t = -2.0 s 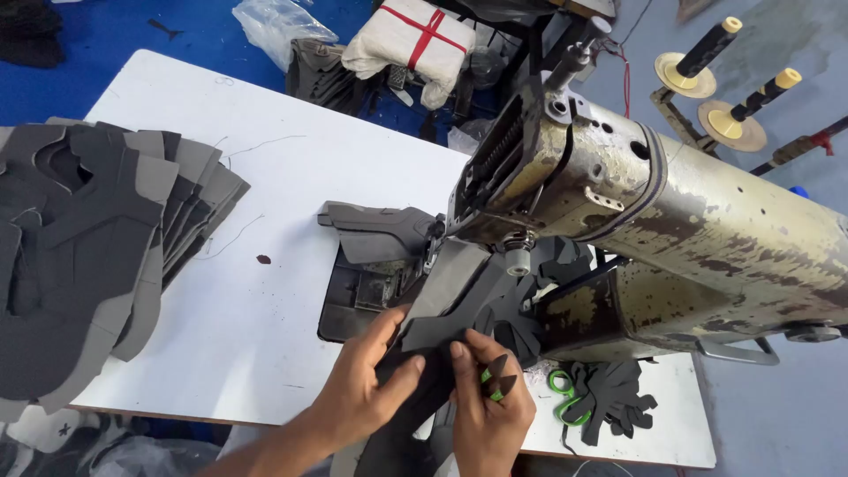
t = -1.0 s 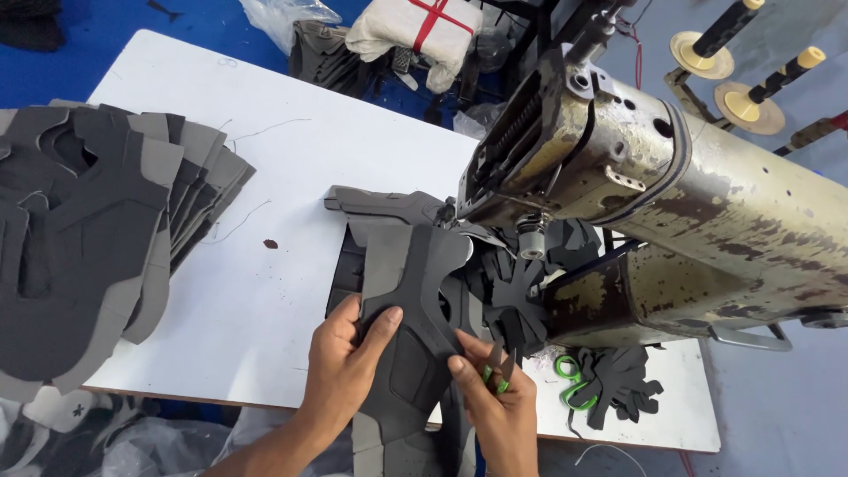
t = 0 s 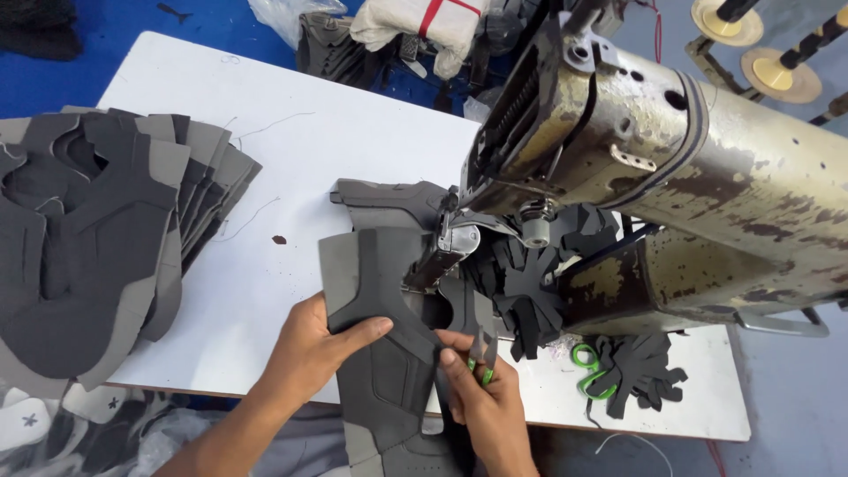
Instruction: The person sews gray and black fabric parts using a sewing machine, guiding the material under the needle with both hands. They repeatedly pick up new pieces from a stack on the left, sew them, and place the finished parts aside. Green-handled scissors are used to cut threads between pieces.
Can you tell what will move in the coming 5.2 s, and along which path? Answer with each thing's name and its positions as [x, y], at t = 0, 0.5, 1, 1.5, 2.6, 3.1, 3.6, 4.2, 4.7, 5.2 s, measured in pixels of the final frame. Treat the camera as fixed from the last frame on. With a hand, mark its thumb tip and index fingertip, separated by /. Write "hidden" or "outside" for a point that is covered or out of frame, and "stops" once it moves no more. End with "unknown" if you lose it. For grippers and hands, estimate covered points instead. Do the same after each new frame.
green-handled thread snips: [481, 362] [486, 363] [486, 363] [471, 351] [486, 351] [492, 349] [519, 386] [521, 389] [517, 389] [516, 381]
gray and black shoe upper: [404, 368] [403, 362] [399, 365] [397, 368] [402, 366] [410, 364] [428, 371] [436, 382] [436, 377] [440, 363]
left hand: [386, 324]/[379, 312] [376, 314]/[373, 305] [374, 317]/[374, 307] [378, 322]/[372, 319] [383, 323]/[375, 319] [400, 327]/[397, 318] [404, 316]/[410, 266] [418, 315]/[417, 303] [423, 300]/[415, 301] [429, 275]/[431, 264]
right hand: [445, 356]/[439, 338] [453, 359]/[439, 340] [451, 354]/[437, 340] [429, 347]/[426, 331] [453, 344]/[438, 333] [445, 352]/[445, 335] [475, 379]/[480, 363] [481, 380]/[483, 368] [478, 382]/[479, 371] [478, 373]/[479, 364]

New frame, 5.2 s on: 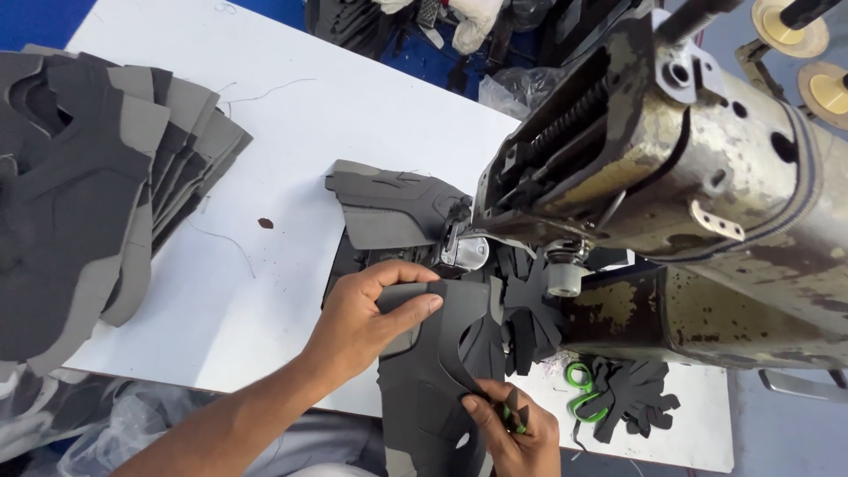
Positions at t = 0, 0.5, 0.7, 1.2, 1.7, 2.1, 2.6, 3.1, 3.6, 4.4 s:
green-handled thread snips: [513, 415] [515, 394] [514, 388] [517, 383] [519, 355] [514, 341] [503, 317] [485, 310] [483, 304] [488, 297]
gray and black shoe upper: [435, 394] [433, 368] [432, 362] [434, 354] [432, 345] [423, 337] [409, 322] [380, 312] [373, 312] [378, 295]
left hand: [435, 303]/[437, 287] [442, 264]/[431, 256] [443, 258]/[432, 257] [447, 275]/[434, 231] [443, 271]/[414, 203] [422, 283]/[411, 245] [430, 244]/[429, 201] [423, 237]/[415, 194] [433, 265]/[414, 217] [447, 259]/[440, 197]
right hand: [473, 401]/[475, 390] [473, 381]/[478, 369] [470, 375]/[476, 362] [471, 371]/[476, 359] [471, 347]/[476, 338] [470, 333]/[471, 326] [463, 311]/[461, 319] [446, 297]/[439, 310] [451, 293]/[436, 315] [454, 281]/[444, 289]

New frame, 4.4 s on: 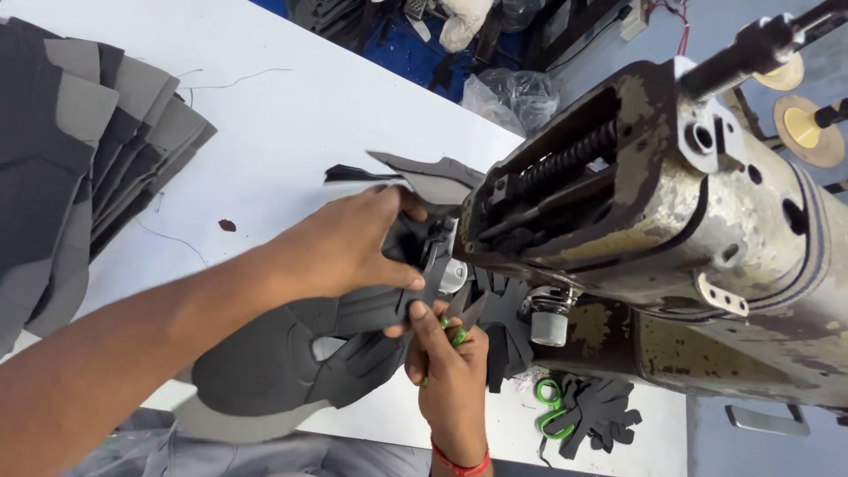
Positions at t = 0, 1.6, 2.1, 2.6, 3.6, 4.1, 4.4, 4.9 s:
green-handled thread snips: [457, 326] hidden hidden hidden hidden [328, 361] [293, 337] [297, 398]
gray and black shoe upper: [338, 318] [425, 340] [411, 341] [400, 349] [362, 462] stops
gray and black shoe upper: [424, 178] [424, 178] [424, 178] [424, 178] [294, 245] [127, 121] [113, 118] [177, 22]
left hand: [415, 285]/[412, 213] [410, 258]/[383, 206] [407, 256]/[387, 199] [412, 256]/[402, 198] [281, 269]/[279, 295] [174, 225]/[122, 219] [198, 258]/[102, 273] [234, 168]/[125, 50]

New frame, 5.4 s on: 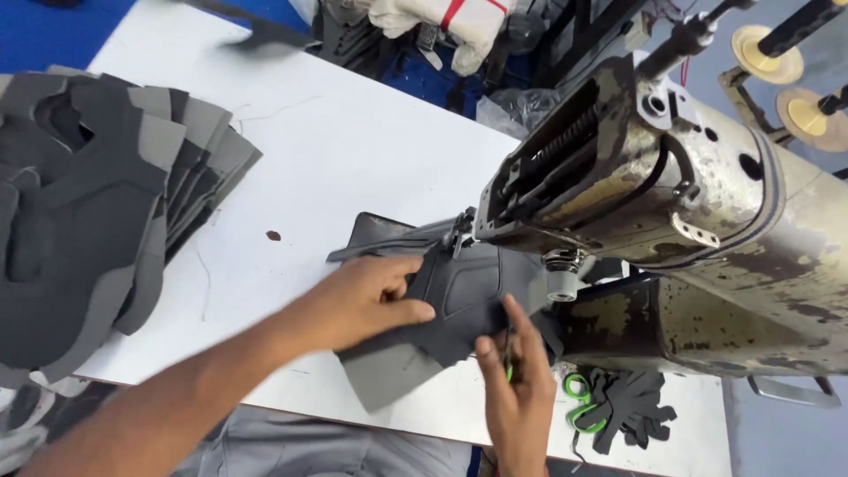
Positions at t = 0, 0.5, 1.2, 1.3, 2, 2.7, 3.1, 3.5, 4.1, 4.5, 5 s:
green-handled thread snips: [509, 360] [512, 333] [518, 288] [518, 287] [521, 288] [510, 287] [515, 285] [513, 290] [513, 290] [508, 298] [503, 297]
gray and black shoe upper: [450, 302] [449, 292] [449, 269] [447, 266] [450, 268] [437, 264] [450, 259] [458, 253] [432, 250] [454, 245] [459, 238]
left hand: [431, 313]/[423, 275] [430, 317]/[425, 260] [441, 271]/[445, 227] [441, 271]/[444, 229] [435, 257]/[427, 218] [437, 272]/[418, 240] [444, 256]/[439, 229] [441, 292]/[471, 191] [418, 279]/[406, 321] [436, 253]/[430, 265] [440, 230]/[431, 246]
right hand: [479, 340]/[510, 301] [478, 316]/[494, 291] [487, 272]/[494, 255] [488, 273]/[494, 256] [489, 280]/[495, 255] [476, 278]/[482, 254] [482, 273]/[486, 252] [483, 275]/[485, 256] [482, 278]/[480, 262] [481, 282]/[482, 263] [479, 277]/[484, 255]

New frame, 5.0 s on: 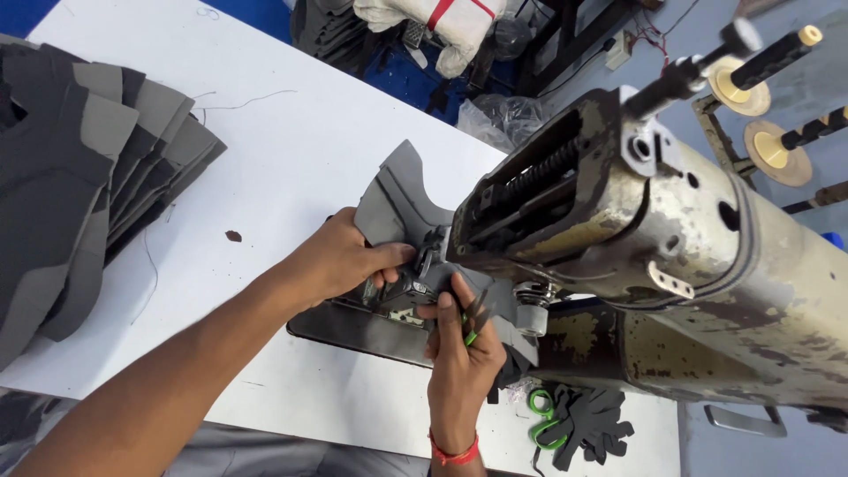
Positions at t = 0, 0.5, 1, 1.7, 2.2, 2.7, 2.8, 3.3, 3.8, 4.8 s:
green-handled thread snips: [472, 325] [485, 415] [525, 355] [448, 410] [467, 427] [489, 448] [518, 458] [484, 476] [408, 436] [419, 415]
gray and black shoe upper: [431, 258] [411, 233] [395, 221] stops
gray and black shoe upper: [29, 199] [29, 199] [29, 199] outside outside [351, 406] [360, 417] outside outside outside
small black fabric overlay: hidden hidden [495, 379] [418, 377] hidden hidden hidden hidden [359, 383] [343, 344]
left hand: [410, 251]/[400, 267] [402, 264]/[404, 275] [256, 332]/[263, 321] outside outside [271, 437]/[296, 395] [311, 420]/[329, 390] [352, 420]/[352, 355] [349, 438]/[347, 359] [328, 369]/[323, 348]
right hand: [448, 303]/[456, 278] [465, 394]/[463, 389] [517, 353]/[527, 346] [424, 409]/[420, 396] unknown

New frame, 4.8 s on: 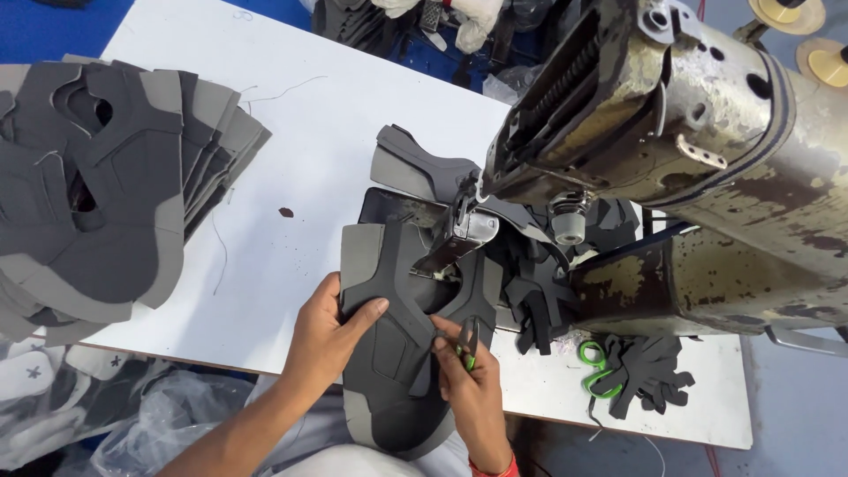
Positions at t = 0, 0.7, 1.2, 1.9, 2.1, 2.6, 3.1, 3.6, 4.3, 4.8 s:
green-handled thread snips: [468, 347] [468, 346] [470, 346] [467, 345] [462, 346] [487, 387] [491, 393] [495, 395] [501, 398] [505, 388]
gray and black shoe upper: [413, 338] [415, 338] [413, 336] [414, 336] [417, 341] [428, 360] [427, 364] [435, 366] [430, 366] [438, 351]
small black fabric overlay: [392, 285] [394, 283] [387, 282] [392, 284] [404, 294] [418, 327] [420, 331] [423, 341] [426, 337] [440, 324]
left hand: [382, 301]/[375, 288] [382, 300]/[379, 288] [385, 306]/[381, 295] [389, 310]/[384, 295] [395, 322]/[390, 305] [395, 307]/[401, 250] [406, 311]/[403, 304] [366, 261]/[372, 229] [420, 311]/[410, 309] [433, 283]/[424, 254]
right hand: [440, 342]/[432, 322] [427, 340]/[433, 321] [442, 337]/[433, 321] [435, 335]/[429, 319] [424, 339]/[424, 320] [448, 377]/[453, 357] [449, 384]/[455, 365] [454, 387]/[458, 367] [459, 388]/[465, 370] [466, 379]/[470, 361]

